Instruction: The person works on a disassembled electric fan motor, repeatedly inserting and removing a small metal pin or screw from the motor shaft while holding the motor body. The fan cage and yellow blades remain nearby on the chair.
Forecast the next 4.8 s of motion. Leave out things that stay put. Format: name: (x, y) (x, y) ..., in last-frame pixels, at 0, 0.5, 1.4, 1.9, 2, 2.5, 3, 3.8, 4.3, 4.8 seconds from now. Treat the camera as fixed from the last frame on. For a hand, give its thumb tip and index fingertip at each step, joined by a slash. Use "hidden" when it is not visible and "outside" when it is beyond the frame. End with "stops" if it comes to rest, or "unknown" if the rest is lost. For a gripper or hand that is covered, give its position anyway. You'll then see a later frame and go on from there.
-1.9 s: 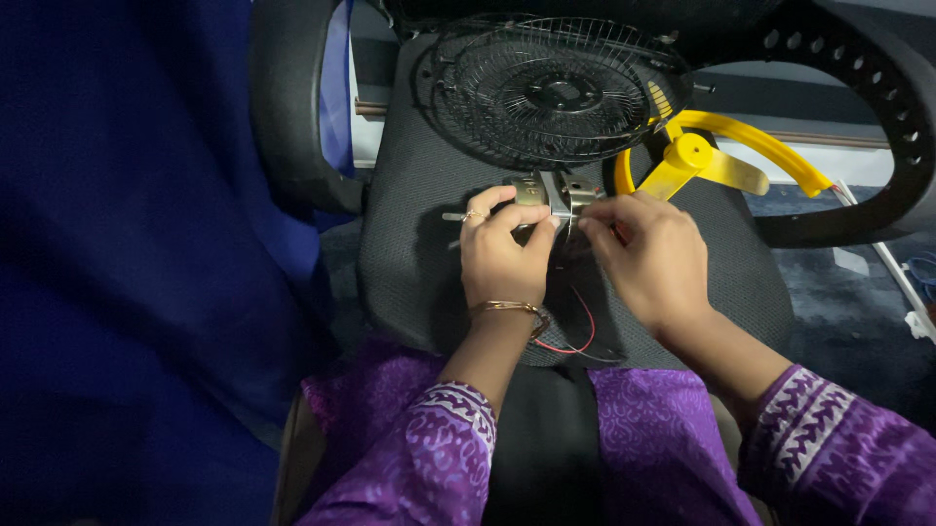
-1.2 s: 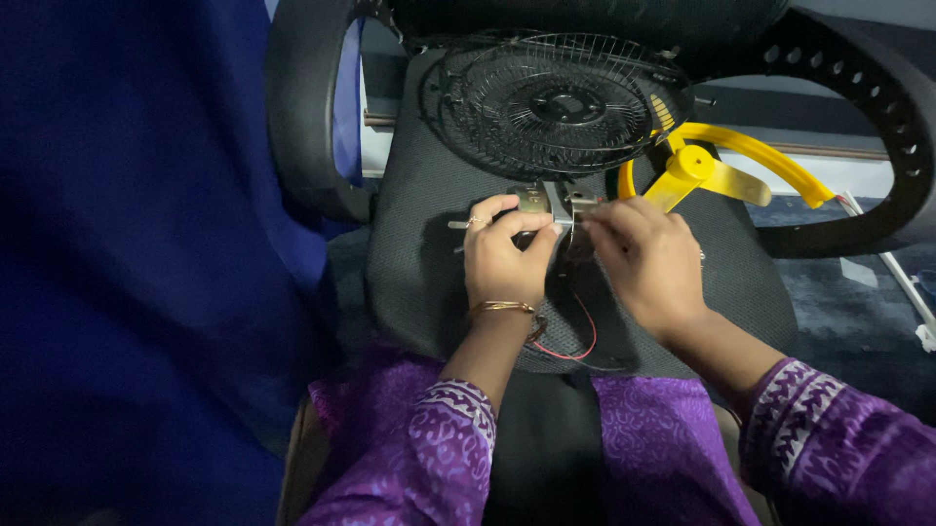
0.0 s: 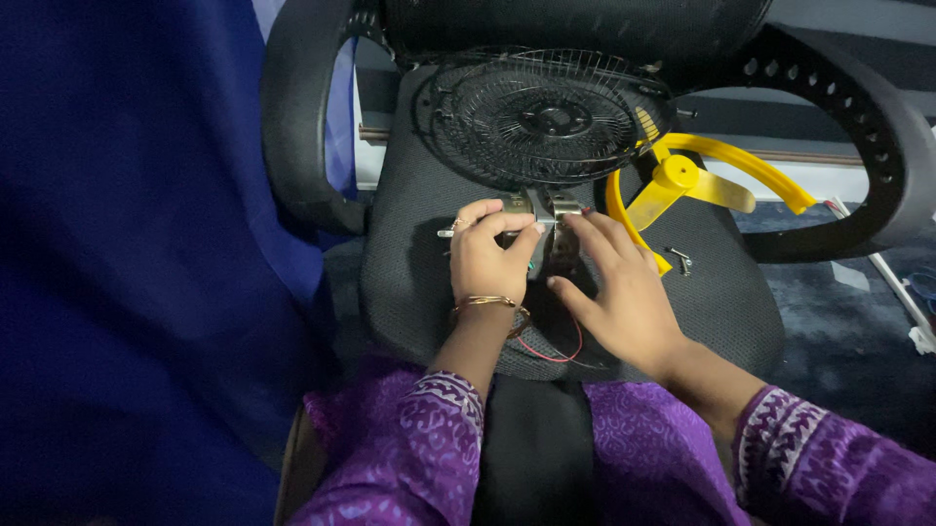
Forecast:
left hand: (539, 228)/(528, 218) (540, 221)/(529, 213) (543, 210)/(533, 201) stops
right hand: (555, 285)/(574, 216) (562, 279)/(573, 210) (569, 251)/(574, 196) (572, 251)/(572, 193) (571, 254)/(575, 191) (572, 257)/(578, 195) (564, 260)/(573, 194) (565, 267)/(563, 187) stops

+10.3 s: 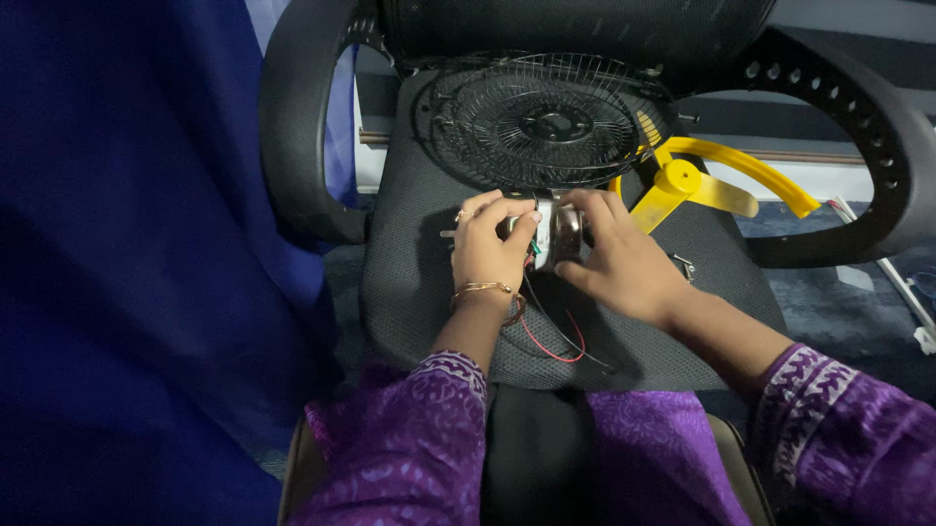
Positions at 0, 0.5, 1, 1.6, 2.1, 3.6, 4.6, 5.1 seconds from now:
left hand: (536, 216)/(530, 208) (537, 216)/(529, 206) (533, 217)/(527, 208) (539, 228)/(533, 214) (544, 228)/(536, 214) (545, 243)/(539, 226) (543, 241)/(532, 219) (534, 228)/(509, 191)
right hand: (560, 272)/(563, 195) (561, 276)/(566, 196) (557, 262)/(560, 193) (571, 218)/(571, 205) (570, 212)/(562, 188) (577, 213)/(568, 205) (573, 218)/(565, 209) (572, 228)/(565, 212)

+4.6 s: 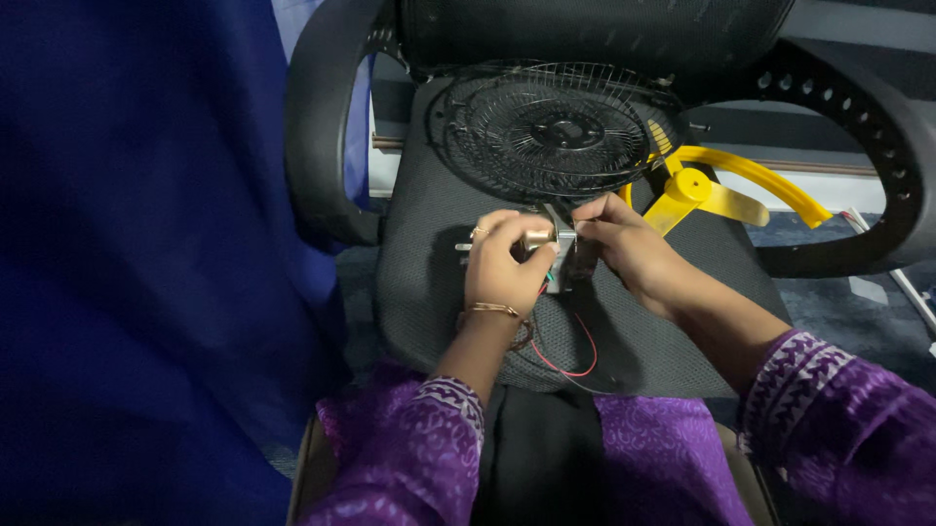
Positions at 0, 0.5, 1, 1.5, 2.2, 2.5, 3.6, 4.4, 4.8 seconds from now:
left hand: (555, 248)/(544, 226) (546, 234)/(522, 197) (545, 242)/(539, 208) (558, 252)/(536, 193) (545, 240)/(517, 212) (543, 237)/(518, 216) (547, 255)/(512, 212) (591, 310)/(502, 217) (595, 305)/(504, 223)
right hand: (586, 225)/(578, 216) (584, 235)/(578, 220) (583, 236)/(577, 220) (593, 246)/(585, 213) (592, 243)/(591, 222) (601, 251)/(604, 214) (607, 246)/(589, 221) (594, 247)/(582, 224) (585, 252)/(572, 226)

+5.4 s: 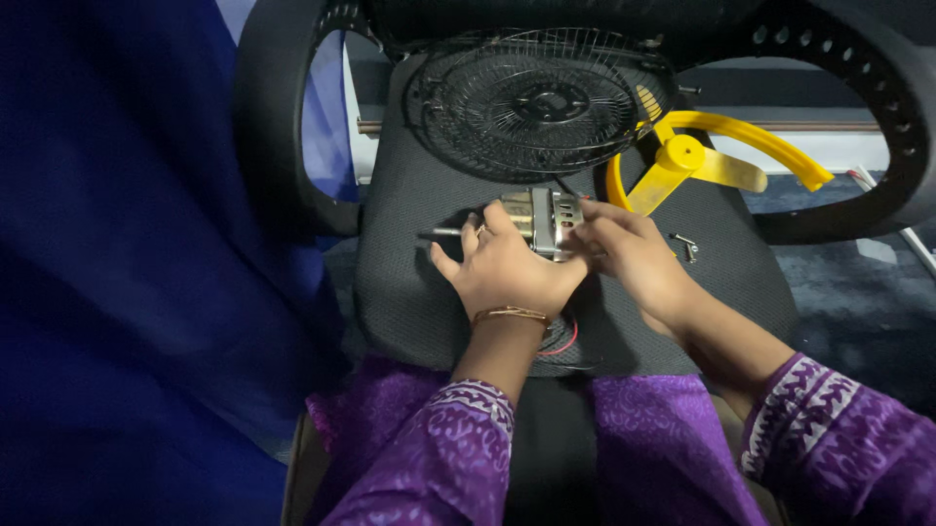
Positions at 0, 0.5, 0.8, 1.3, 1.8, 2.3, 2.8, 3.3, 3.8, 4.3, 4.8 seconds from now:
small metal screw: hidden hidden hidden hidden (549, 248) (553, 251) (556, 241) (555, 241) (692, 253) hidden hidden
left hand: (581, 257)/(499, 212) (569, 261)/(498, 201) (562, 258)/(497, 204) (578, 266)/(501, 207) (560, 261)/(492, 204) (558, 258)/(494, 203) (542, 250)/(504, 196) (527, 238)/(501, 199) stops
right hand: (588, 223)/(571, 206) (539, 250)/(586, 206) (538, 250)/(586, 205) (577, 244)/(573, 209) (565, 260)/(566, 242) (562, 262)/(571, 245) (571, 248)/(573, 238) (572, 250)/(575, 241) (678, 253)/(683, 238) (668, 269)/(670, 259) (616, 212)/(619, 209)

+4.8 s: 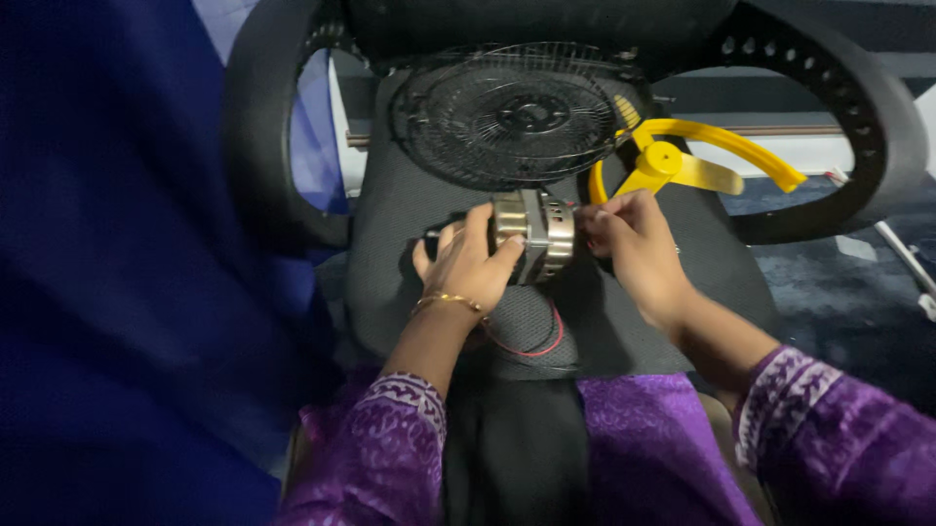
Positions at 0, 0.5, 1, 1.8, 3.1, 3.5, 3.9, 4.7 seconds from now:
left hand: (516, 242)/(489, 209) (529, 255)/(505, 214) (565, 236)/(485, 217) (537, 213)/(473, 215) (521, 241)/(488, 222) stops
right hand: (602, 213)/(606, 210) (590, 213)/(593, 210) (587, 210)/(589, 208) (560, 243)/(561, 235) (561, 246)/(566, 220) (564, 241)/(563, 231) (566, 245)/(564, 231) (570, 225)/(550, 210)

